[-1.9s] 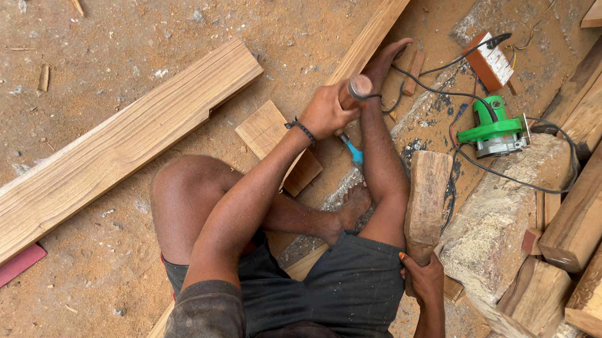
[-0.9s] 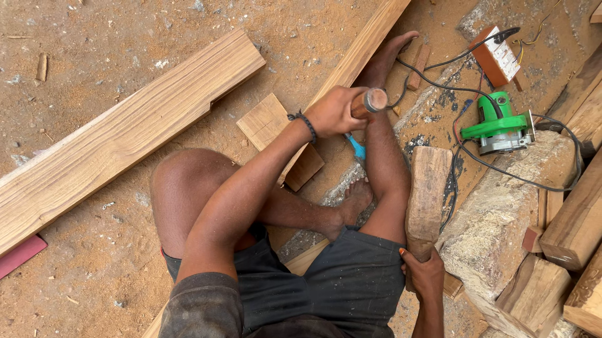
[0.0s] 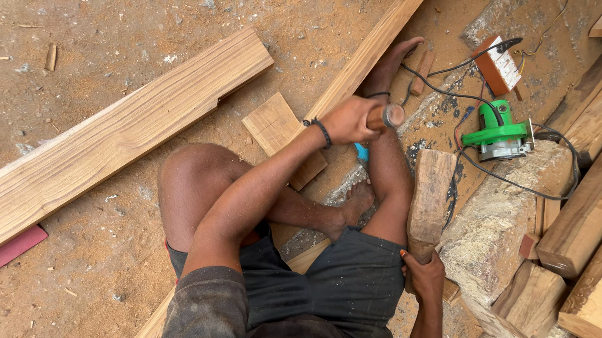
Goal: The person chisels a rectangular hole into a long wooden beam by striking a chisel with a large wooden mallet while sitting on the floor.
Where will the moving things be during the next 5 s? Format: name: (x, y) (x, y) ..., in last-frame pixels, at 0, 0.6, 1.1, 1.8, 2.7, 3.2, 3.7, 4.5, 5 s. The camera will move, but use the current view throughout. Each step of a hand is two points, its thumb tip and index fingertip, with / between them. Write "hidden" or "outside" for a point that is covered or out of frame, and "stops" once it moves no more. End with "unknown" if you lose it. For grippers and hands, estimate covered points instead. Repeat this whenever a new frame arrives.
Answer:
wooden-handled chisel with metal ring: (373, 120) (349, 119) (339, 123) (358, 121) (355, 120) (353, 116) (349, 116) (349, 117) (351, 112)
large wooden mallet: (428, 210) (456, 201) (401, 144) (565, 217) (568, 216) (567, 155) (578, 233) (469, 160) (413, 123)
left hand: (387, 132)/(384, 118) (362, 134)/(366, 108) (357, 137)/(364, 111) (363, 134)/(366, 115) (360, 130)/(363, 115) (357, 130)/(362, 109) (355, 128)/(359, 109) (358, 130)/(363, 106) (358, 125)/(363, 101)
right hand: (403, 251)/(412, 253) (412, 242)/(426, 243) (417, 202)/(449, 186) (467, 204)/(506, 196) (453, 199)/(501, 182) (461, 213)/(502, 205) (406, 177)/(435, 157) (422, 148)/(453, 131) (410, 197)/(438, 185)

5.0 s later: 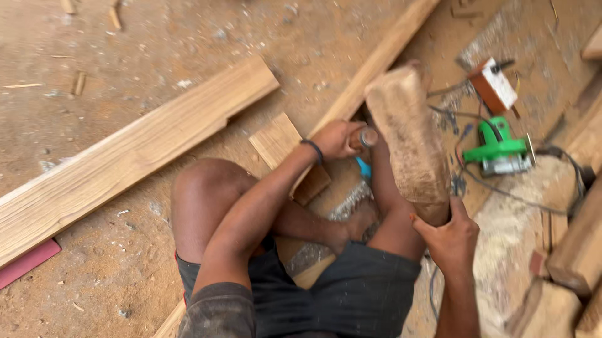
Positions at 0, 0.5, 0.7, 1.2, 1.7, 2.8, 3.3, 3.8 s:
wooden-handled chisel with metal ring: (356, 141) (350, 138) (347, 139) (316, 194) (350, 109) (352, 114) (345, 139) (363, 145)
large wooden mallet: (414, 150) (503, 188) (548, 207) (415, 205) (429, 214) (430, 218) (410, 213) (439, 211)
left hand: (363, 152)/(367, 130) (359, 151)/(357, 134) (356, 153)/(356, 133) (316, 209)/(325, 196) (360, 123)/(354, 117) (376, 130)/(373, 121) (360, 160)/(355, 144) (372, 159)/(375, 141)
right hand: (414, 220)/(440, 207) (394, 61)/(410, 61) (391, 113)/(423, 102) (409, 260)/(429, 248) (406, 263)/(414, 262) (408, 261)/(408, 262) (398, 261)/(408, 257) (406, 256)/(418, 252)

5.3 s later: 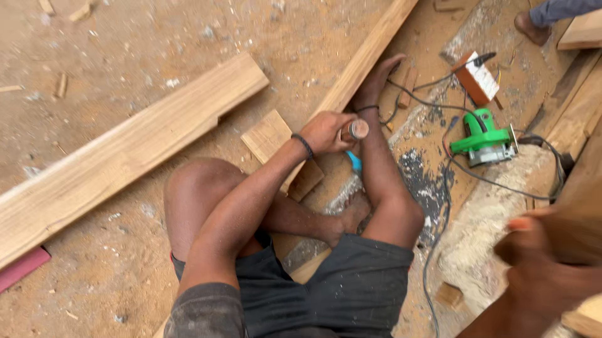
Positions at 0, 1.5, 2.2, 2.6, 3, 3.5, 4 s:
wooden-handled chisel with metal ring: (346, 133) (337, 139) (338, 136) (334, 129) (335, 141) (311, 169) (338, 126)
large wooden mallet: (566, 230) (385, 152) (402, 142) (415, 134) (583, 219) (370, 186) (387, 186)
left hand: (353, 141)/(355, 126) (350, 142)/(355, 119) (348, 146)/(348, 129) (346, 148)/(346, 132) (345, 155)/(346, 140) (316, 179)/(320, 165) (352, 139)/(353, 129)
right hand: (475, 213)/(512, 207) (393, 213)/(418, 195) (362, 66)/(413, 59) (405, 217)/(433, 200) (517, 211)/(568, 208) (380, 238)/(402, 220) (388, 239)/(401, 233)

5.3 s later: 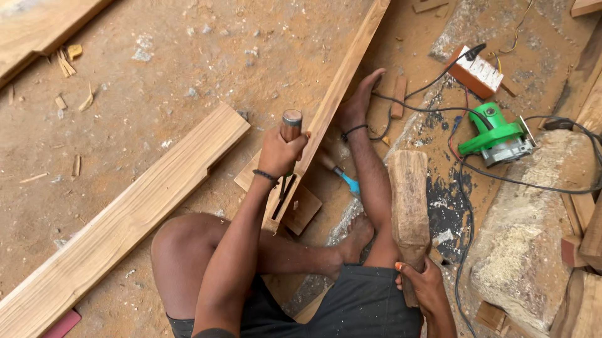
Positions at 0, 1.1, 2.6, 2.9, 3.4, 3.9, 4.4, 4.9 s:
wooden-handled chisel with metal ring: (289, 143) (291, 168) (308, 170) (305, 169) (314, 167) (313, 167) (316, 171) (313, 172)
large wooden mallet: (410, 212) (390, 214) (479, 154) (353, 168) (510, 231) (455, 127) (360, 172) (569, 265)
left hand: (309, 140)/(298, 144) (304, 179)/(303, 171) (320, 183)/(318, 170) (322, 186)/(322, 170) (325, 181)/(323, 169) (324, 175)/(326, 162) stops
right hand: (397, 265)/(400, 260) (387, 270)/(394, 263) (422, 227)/(449, 210) (382, 234)/(402, 201) (456, 228)/(499, 216) (417, 230)/(453, 210) (378, 230)/(402, 205) (516, 259)/(571, 247)

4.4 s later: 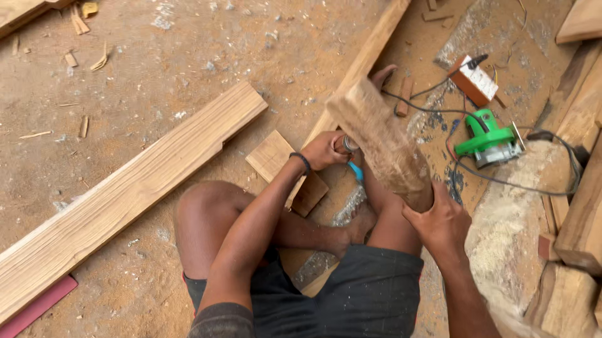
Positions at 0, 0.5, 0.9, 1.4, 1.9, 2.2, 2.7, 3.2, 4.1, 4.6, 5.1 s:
wooden-handled chisel with metal ring: (340, 146) (337, 146) (321, 141) (326, 123) (303, 111) (310, 120) (340, 151) (336, 145) (336, 153) (337, 144) (337, 142)
large wooden mallet: (386, 148) (570, 231) (573, 261) (557, 263) (549, 251) (555, 267) (542, 215) (501, 149) (497, 130) (396, 146) (526, 163)
left hand: (345, 156)/(348, 144) (347, 152)/(349, 139) (340, 138)/(334, 134) (348, 133)/(338, 124) (320, 113)/(315, 106) (331, 124)/(325, 114) (347, 160)/(350, 139) (348, 158)/(346, 144) (345, 156)/(348, 136) (346, 156)/(347, 133) (344, 155)/(343, 137)
right hand: (396, 202)/(422, 181) (527, 226)/(572, 218) (548, 252)/(565, 242) (519, 245)/(565, 240) (493, 240)/(549, 237) (514, 249)/(569, 249) (459, 212)/(502, 204) (428, 220)/(485, 205) (438, 206)/(491, 194) (394, 213)/(434, 189) (448, 188)/(488, 177)

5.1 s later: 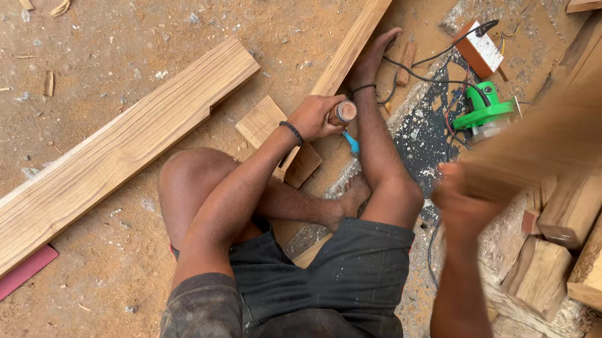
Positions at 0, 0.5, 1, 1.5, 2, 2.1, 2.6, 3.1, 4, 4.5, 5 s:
wooden-handled chisel with metal ring: (335, 117) (336, 117) (328, 122) (333, 116) (330, 124) (336, 126) (291, 169) (324, 117) (310, 131) (312, 112) (307, 116)
large wooden mallet: (536, 141) (530, 128) (365, 129) (547, 192) (400, 124) (429, 117) (384, 184) (406, 189) (420, 180) (420, 196) (426, 190)
left hand: (342, 132)/(341, 113) (344, 130)/(343, 113) (343, 129)/(343, 112) (344, 127)/(343, 109) (343, 135)/(340, 120) (341, 136)/(340, 115) (292, 184)/(303, 176) (334, 129)/(328, 116) (330, 128)/(320, 128) (326, 120)/(311, 116) (332, 116)/(324, 123)
right hand: (452, 167)/(494, 155) (446, 183)/(508, 168) (374, 183)/(410, 152) (501, 203)/(560, 184) (393, 195)/(430, 172) (391, 188)/(431, 170) (389, 233)/(413, 211) (397, 229)/(407, 217) (403, 222)/(413, 214) (404, 234)/(410, 228) (412, 223)/(408, 225)

